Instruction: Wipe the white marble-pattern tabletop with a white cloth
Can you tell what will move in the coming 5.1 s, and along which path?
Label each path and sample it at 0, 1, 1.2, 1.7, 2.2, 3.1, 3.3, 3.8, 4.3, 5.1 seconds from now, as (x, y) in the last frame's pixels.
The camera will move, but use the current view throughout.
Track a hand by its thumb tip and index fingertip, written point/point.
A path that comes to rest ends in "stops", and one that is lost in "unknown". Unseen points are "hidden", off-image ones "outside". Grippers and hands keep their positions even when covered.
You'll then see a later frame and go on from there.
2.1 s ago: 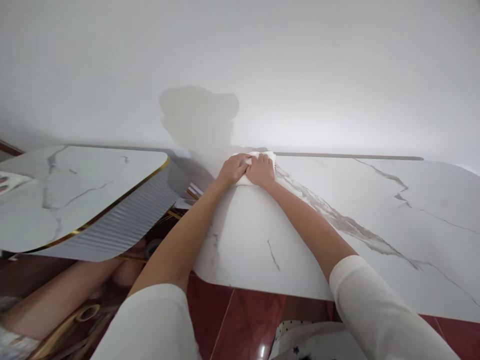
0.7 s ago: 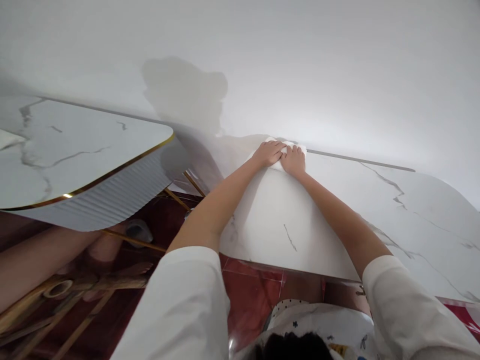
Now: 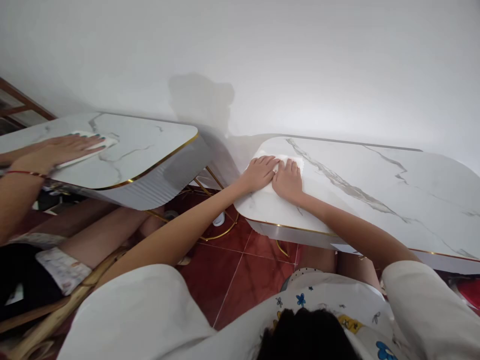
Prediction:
folded white cloth: (277, 173) (279, 200) (286, 192) (297, 156) (297, 144) (309, 147) (308, 153) (300, 173) (293, 203) (316, 179)
left hand: (274, 171)/(280, 162) (276, 201)/(283, 188) (282, 190)/(289, 179) (292, 152)/(299, 148) (294, 141)/(299, 137) (307, 145)/(312, 140) (305, 151)/(311, 146) (299, 172)/(305, 163) (288, 201)/(295, 186) (313, 178)/(319, 169)
right hand: (278, 173)/(282, 161) (280, 205)/(283, 189) (287, 194)/(289, 181) (298, 153)/(299, 149) (300, 141)/(299, 137) (312, 145)/(313, 139) (311, 152)/(312, 144) (302, 174)/(306, 163) (290, 205)/(296, 186) (318, 179)/(316, 167)

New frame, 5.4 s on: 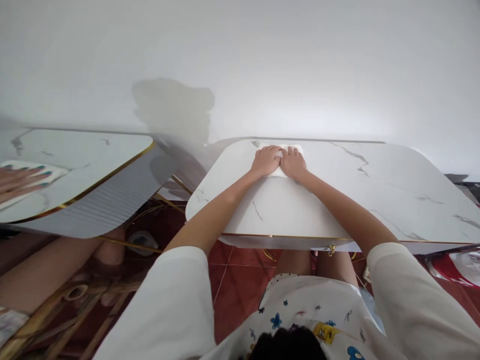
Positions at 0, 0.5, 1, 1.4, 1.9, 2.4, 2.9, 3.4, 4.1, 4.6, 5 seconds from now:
folded white cloth: (281, 160) (277, 145) (280, 143) (289, 144) (289, 153) (288, 171) (281, 203) (297, 211) (297, 159) (295, 145) (299, 144)
left hand: (277, 158)/(283, 150) (276, 143)/(280, 138) (279, 142)/(282, 138) (288, 142)/(291, 138) (288, 151)/(293, 146) (286, 169)/(292, 162) (278, 204)/(286, 188) (297, 210)/(300, 195) (297, 155)/(299, 151) (295, 141)/(298, 137) (300, 140)/(300, 139)
right hand: (283, 158)/(283, 150) (281, 143)/(280, 138) (284, 142)/(282, 137) (293, 142)/(292, 137) (293, 151)/(292, 144) (291, 170)/(292, 160) (283, 206)/(283, 188) (301, 211)/(299, 193) (301, 156)/(297, 148) (300, 141)/(297, 137) (304, 141)/(300, 137)

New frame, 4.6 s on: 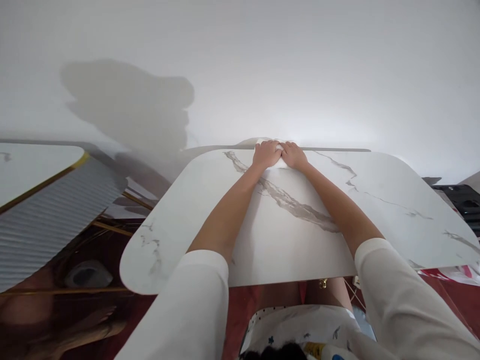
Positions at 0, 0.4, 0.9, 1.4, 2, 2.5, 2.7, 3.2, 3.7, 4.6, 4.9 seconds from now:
folded white cloth: (277, 154) (282, 153) (289, 155) (293, 161) (295, 182) (296, 227) (300, 246) (315, 239) (309, 177) (301, 154) (312, 154)
left hand: (278, 150)/(281, 145) (283, 148)/(283, 146) (290, 150)/(290, 148) (293, 158)/(295, 152) (295, 181)/(298, 173) (297, 226)/(298, 205) (300, 246)/(301, 221) (320, 243)/(318, 219) (310, 177)/(314, 168) (303, 149)/(303, 148) (313, 150)/(313, 148)
right hand: (283, 150)/(279, 145) (287, 149)/(282, 145) (295, 150)/(290, 145) (299, 158)/(294, 149) (301, 181)/(296, 169) (303, 227)/(298, 205) (306, 249)/(299, 221) (326, 238)/(314, 216) (316, 175)/(311, 170) (309, 149)/(303, 146) (318, 149)/(312, 145)

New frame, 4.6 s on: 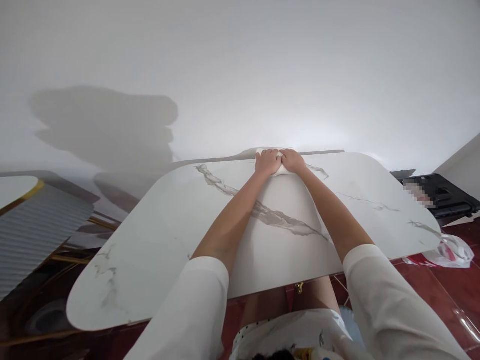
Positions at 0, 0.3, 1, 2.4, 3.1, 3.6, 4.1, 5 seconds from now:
folded white cloth: (277, 161) (289, 160) (290, 172) (320, 235) (303, 173) (296, 163) (305, 162) (313, 178)
left hand: (279, 157)/(280, 155) (289, 156)/(290, 154) (293, 170)/(293, 164) (328, 236)/(327, 211) (305, 170)/(305, 165) (298, 157)/(297, 155) (308, 157)/(306, 155) (318, 174)/(315, 169)
right hand: (284, 156)/(280, 153) (294, 154)/(289, 151) (298, 168)/(292, 160) (332, 229)/(319, 209) (311, 169)/(303, 162) (303, 156)/(297, 153) (312, 156)/(305, 151) (322, 172)/(315, 164)

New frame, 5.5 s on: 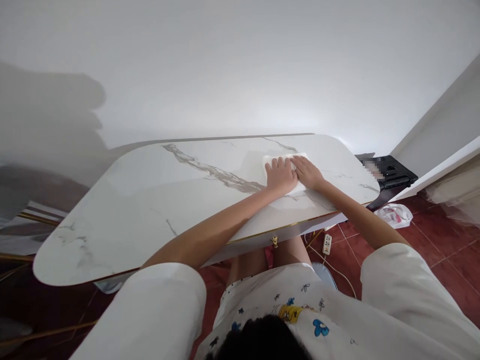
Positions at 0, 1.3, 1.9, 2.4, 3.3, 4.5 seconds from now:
folded white cloth: (289, 174) (300, 168) (284, 145) (284, 143) (296, 154) (317, 197)
left hand: (291, 170)/(290, 163) (305, 165)/(301, 159) (287, 141)/(286, 138) (289, 138)/(285, 136) (299, 149)/(296, 146) (326, 195)/(318, 180)
right hand: (294, 168)/(288, 160) (307, 163)/(299, 156) (291, 141)/(284, 135) (291, 138)/(284, 135) (302, 149)/(296, 143) (325, 190)/(315, 179)

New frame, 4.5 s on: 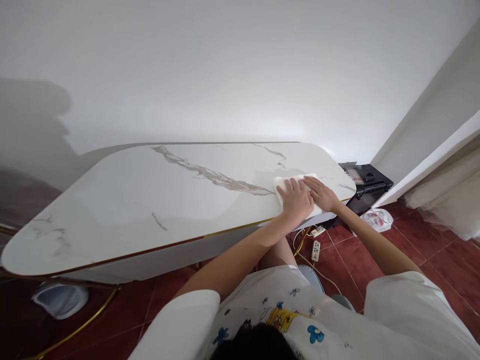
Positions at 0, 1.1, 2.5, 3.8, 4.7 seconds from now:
folded white cloth: (301, 196) (285, 163) (283, 150) (299, 182) (304, 186)
left hand: (308, 193)/(301, 181) (288, 158)/(285, 155) (286, 145)/(283, 144) (305, 178)/(300, 170) (313, 182)/(306, 172)
right hand: (307, 189)/(298, 180) (290, 158)/(284, 152) (287, 145)/(282, 143) (305, 175)/(298, 169) (311, 177)/(304, 171)

